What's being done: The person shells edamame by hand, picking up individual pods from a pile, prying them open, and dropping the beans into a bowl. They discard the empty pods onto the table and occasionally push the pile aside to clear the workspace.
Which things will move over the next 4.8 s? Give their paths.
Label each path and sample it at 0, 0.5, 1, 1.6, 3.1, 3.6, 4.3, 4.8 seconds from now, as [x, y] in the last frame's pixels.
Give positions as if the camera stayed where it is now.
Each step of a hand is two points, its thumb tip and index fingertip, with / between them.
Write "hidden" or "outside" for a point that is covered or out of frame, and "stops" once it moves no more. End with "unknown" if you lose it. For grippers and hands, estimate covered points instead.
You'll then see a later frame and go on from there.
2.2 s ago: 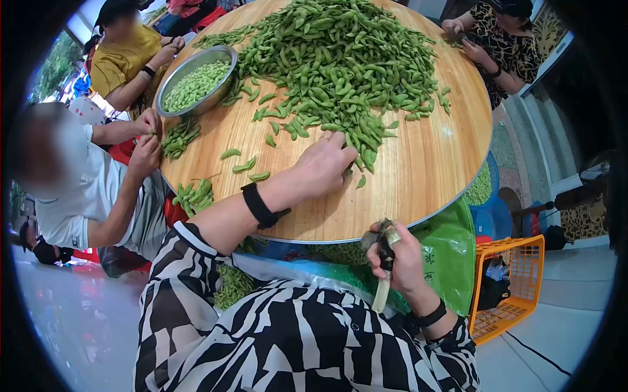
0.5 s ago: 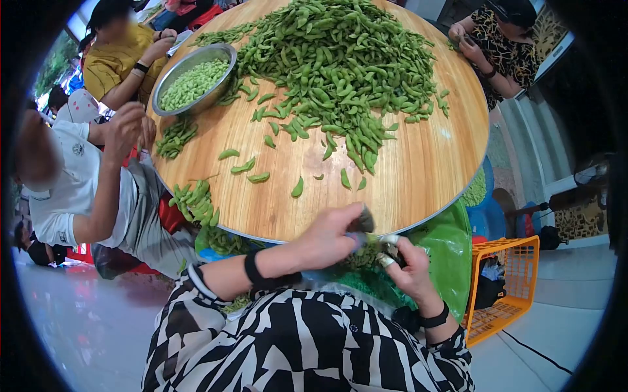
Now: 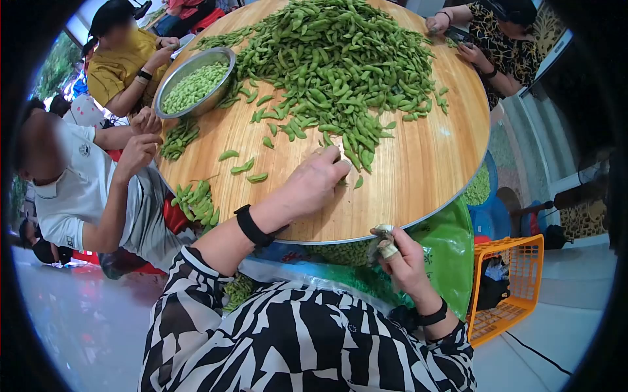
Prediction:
small knife with pale handle: [387, 259] [384, 261] [376, 258] [385, 250] [388, 267] [388, 245] [379, 253] [374, 259]
green edamame pod: [342, 180] [375, 204] [364, 206] [377, 224] hidden hidden hidden hidden
green edamame pod: hidden hidden hidden hidden [323, 151] [330, 154] [351, 182] [364, 202]
left hand: [336, 180]/[341, 174] [367, 207]/[368, 189] [352, 208]/[356, 189] [370, 214]/[374, 197] [253, 172]/[254, 164] [320, 150]/[320, 144] [339, 183]/[341, 180] [357, 204]/[364, 197]
right hand: [381, 248]/[374, 234] [387, 221]/[373, 198] [374, 222]/[364, 199] [385, 242]/[377, 217] [380, 246]/[368, 242] [337, 235]/[334, 217] [378, 212]/[361, 199] [376, 217]/[365, 193]

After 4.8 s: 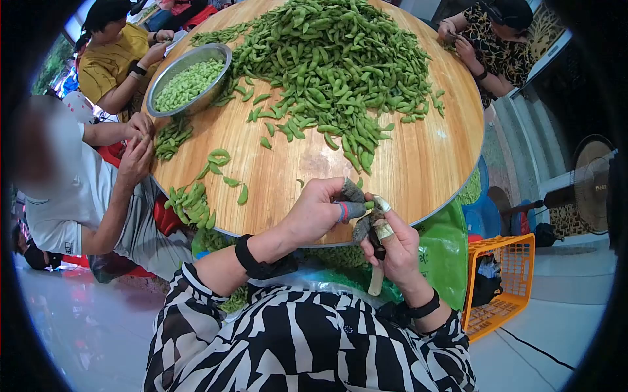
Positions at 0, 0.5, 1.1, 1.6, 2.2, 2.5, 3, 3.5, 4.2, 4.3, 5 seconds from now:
small knife with pale handle: [379, 262] [382, 261] [386, 271] [391, 254] [382, 244] [382, 249] [396, 261] [388, 261] [378, 257] [384, 254] [381, 268]
green edamame pod: [368, 205] [368, 212] [368, 218] [373, 227] hidden hidden hidden hidden [249, 189] stops
green edamame pod: [331, 142] [331, 142] [331, 142] [331, 142] [331, 142] [331, 142] [331, 142] [331, 142] [362, 183] [367, 198] [378, 225]
left hand: [361, 207]/[367, 200] [355, 211]/[363, 204] [356, 227]/[364, 214] [367, 222]/[363, 230] [352, 233]/[343, 236] [261, 168]/[255, 164] [257, 162]/[262, 159] [321, 135]/[327, 127] [347, 196]/[350, 183] [348, 204]/[351, 191] [367, 229]/[376, 218]
right hand: [381, 221]/[369, 196] [381, 222]/[368, 199] [382, 230]/[363, 211] [370, 231]/[374, 219] [368, 247]/[371, 237] [366, 254]/[364, 243] [385, 242]/[373, 229] [382, 243]/[369, 226] [380, 218]/[373, 193] [389, 212]/[387, 189] [378, 220]/[368, 218]

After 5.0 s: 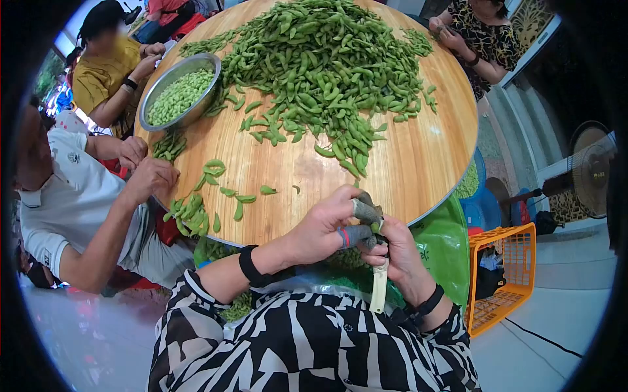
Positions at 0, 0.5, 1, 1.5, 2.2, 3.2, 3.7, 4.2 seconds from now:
small knife with pale handle: [381, 269] [380, 265] [380, 264] [387, 269] [382, 272] [394, 241] [376, 253] [377, 249]
green edamame pod: [376, 227] [366, 211] [367, 214] [369, 221] [365, 219] [357, 241] [355, 245] hidden
left hand: [365, 232]/[373, 220] [355, 218]/[362, 209] [358, 218]/[364, 211] [364, 229]/[368, 217] [354, 222]/[350, 232] [341, 245]/[349, 237] [346, 245]/[341, 235] [349, 252]/[347, 233]
right hand: [375, 222]/[365, 220] [381, 227]/[366, 205] [380, 229]/[363, 208] [383, 226]/[363, 214] [374, 234]/[357, 221] [378, 246]/[378, 234] [361, 256]/[364, 245] [367, 252]/[377, 243]

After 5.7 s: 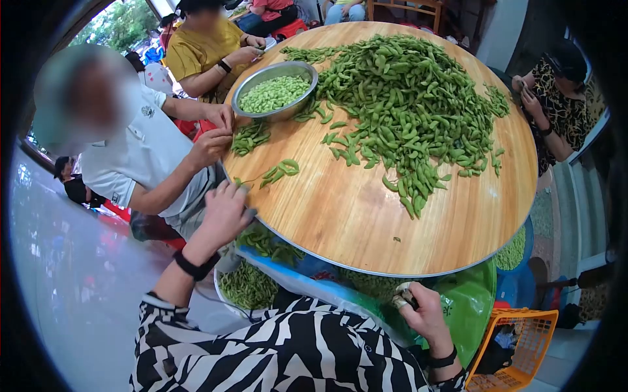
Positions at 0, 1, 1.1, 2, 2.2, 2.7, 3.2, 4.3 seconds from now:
bunch of empty pods: [244, 221] [259, 239] [260, 238] [247, 277] [247, 277] hidden hidden hidden
handful of whole pods: [412, 191] [412, 191] [412, 191] [412, 191] [412, 191] [420, 197] [398, 209] hidden
left hand: [251, 215]/[245, 189] [300, 275]/[310, 267] [299, 277]/[307, 270] [233, 270]/[234, 272] [285, 247]/[291, 242] [430, 187]/[440, 180] [390, 205]/[398, 198] [396, 223]/[402, 209]
right hand: [400, 302]/[402, 294] [390, 298]/[389, 285] [390, 298]/[390, 285] [390, 297]/[390, 282] [410, 284]/[400, 273] [418, 285]/[407, 275] [415, 282]/[405, 267] [420, 259]/[415, 237]

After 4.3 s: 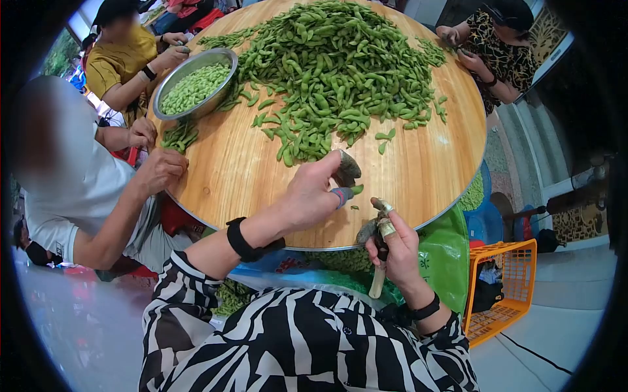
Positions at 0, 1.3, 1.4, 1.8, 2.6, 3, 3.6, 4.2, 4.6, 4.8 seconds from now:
small knife with pale handle: [381, 264] [395, 248] [397, 246] [386, 258] [384, 269] [394, 264] [401, 249] [394, 264] [390, 249] [386, 249]
green edamame pod: [355, 189] [382, 231] [378, 236] [342, 212] [271, 165] stops
green edamame pod: hidden [322, 187] [322, 187] [321, 187] [366, 218] [374, 213] [378, 200] [377, 233] [369, 239] [365, 237]
left hand: [351, 192]/[353, 175] [380, 231]/[381, 212] [381, 240]/[384, 221] [298, 192]/[300, 182] [356, 223]/[365, 212] [365, 217]/[371, 207] [371, 202]/[376, 194] [371, 229]/[376, 228] [362, 234]/[369, 231] [359, 233]/[364, 234]
right hand: [385, 222]/[373, 201] [386, 250]/[384, 225] [386, 253]/[385, 231] [374, 256]/[368, 242] [383, 234]/[368, 211] [389, 230]/[374, 206] [392, 217]/[375, 194] [385, 244]/[376, 224] [377, 247]/[366, 228] [373, 251]/[364, 229]

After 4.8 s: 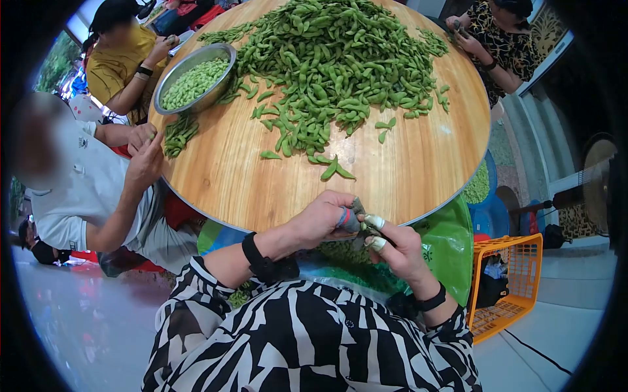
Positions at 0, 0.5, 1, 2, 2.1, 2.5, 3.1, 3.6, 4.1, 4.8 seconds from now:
small knife with pale handle: [385, 239] [381, 247] [377, 241] [388, 263] [385, 265] [383, 267] [388, 260] [390, 234] [385, 250] [383, 250]
green edamame pod: [363, 226] [357, 239] [360, 230] [367, 212] [369, 216] [367, 214] [372, 222] [377, 218] [324, 212] [257, 204]
green edamame pod: [345, 172] [345, 172] [345, 172] [345, 172] [345, 172] [345, 172] [345, 172] [345, 172] [345, 172] [360, 190]
left hand: [357, 223]/[362, 224] [354, 241]/[350, 244] [352, 243]/[349, 247] [361, 223]/[365, 217] [358, 224]/[364, 218] [358, 219]/[363, 211] [361, 214]/[367, 213] [367, 221]/[367, 221] [312, 185]/[309, 175] [349, 189]/[349, 187]
right hand: [371, 241]/[362, 218] [367, 252]/[368, 235] [364, 251]/[372, 242] [386, 232]/[372, 208] [384, 232]/[369, 208] [380, 230]/[361, 210] [380, 236]/[367, 215] [375, 232]/[374, 213] [377, 236]/[366, 221] [378, 216]/[363, 196]

